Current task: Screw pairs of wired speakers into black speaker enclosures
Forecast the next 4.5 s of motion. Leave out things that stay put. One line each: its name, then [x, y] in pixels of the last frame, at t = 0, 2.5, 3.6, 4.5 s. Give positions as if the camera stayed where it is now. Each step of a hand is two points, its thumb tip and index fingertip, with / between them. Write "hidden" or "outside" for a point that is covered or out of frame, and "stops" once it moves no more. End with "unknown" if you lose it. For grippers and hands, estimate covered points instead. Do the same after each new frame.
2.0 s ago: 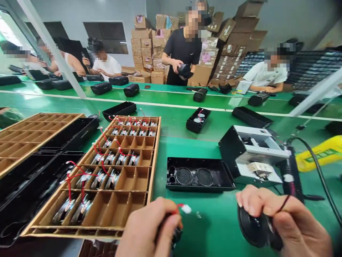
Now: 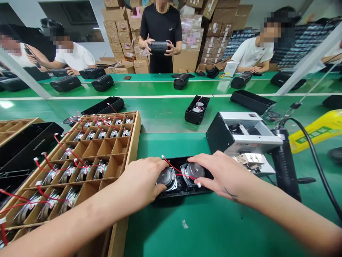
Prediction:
round speaker with red wire: [166, 178] [175, 177] [186, 198] [186, 198]
round speaker with red wire: [194, 171] [210, 198] stops
black speaker enclosure: [181, 178] [179, 174] [192, 198] [197, 200]
black electric screwdriver: [285, 164] hidden outside outside
left hand: [160, 185]/[168, 171] [179, 193]/[194, 169] [191, 215]/[206, 194] [196, 223]/[211, 198]

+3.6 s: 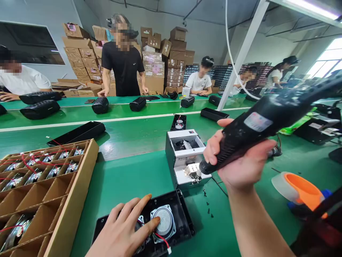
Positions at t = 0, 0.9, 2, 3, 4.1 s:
black speaker enclosure: [147, 230] [150, 230] [149, 229] [150, 232] [155, 230]
black electric screwdriver: [247, 133] [232, 147] [182, 144] [252, 137] [194, 152]
left hand: [146, 253]/[160, 219] outside/[163, 223] [146, 251]/[163, 220] outside/[161, 222] outside/[162, 227]
right hand: [284, 135]/[220, 123] [246, 141]/[198, 142] [194, 163]/[164, 161] [283, 134]/[216, 132] [151, 167]/[134, 155]

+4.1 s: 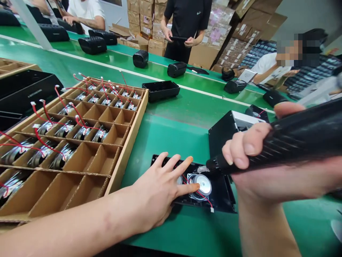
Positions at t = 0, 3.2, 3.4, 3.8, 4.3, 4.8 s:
round speaker with red wire: [178, 183] [171, 180] stops
black electric screwdriver: [281, 141] hidden outside [256, 121] [247, 121] [239, 120]
left hand: [168, 210]/[201, 187] [169, 184]/[176, 173] [168, 185]/[175, 172] [172, 185]/[175, 171] [173, 186]/[176, 171] [175, 187]/[175, 171]

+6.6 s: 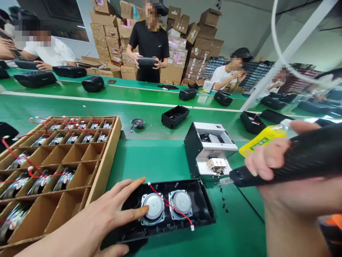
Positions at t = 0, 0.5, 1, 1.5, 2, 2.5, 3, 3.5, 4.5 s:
black speaker enclosure: [163, 212] [162, 213] [160, 215] [159, 214] [160, 213] [165, 212] [163, 208] [165, 205] [168, 206]
black electric screwdriver: [247, 144] [165, 157] [142, 150] [141, 149] [135, 159] [130, 166] [328, 126] [296, 143] [255, 191]

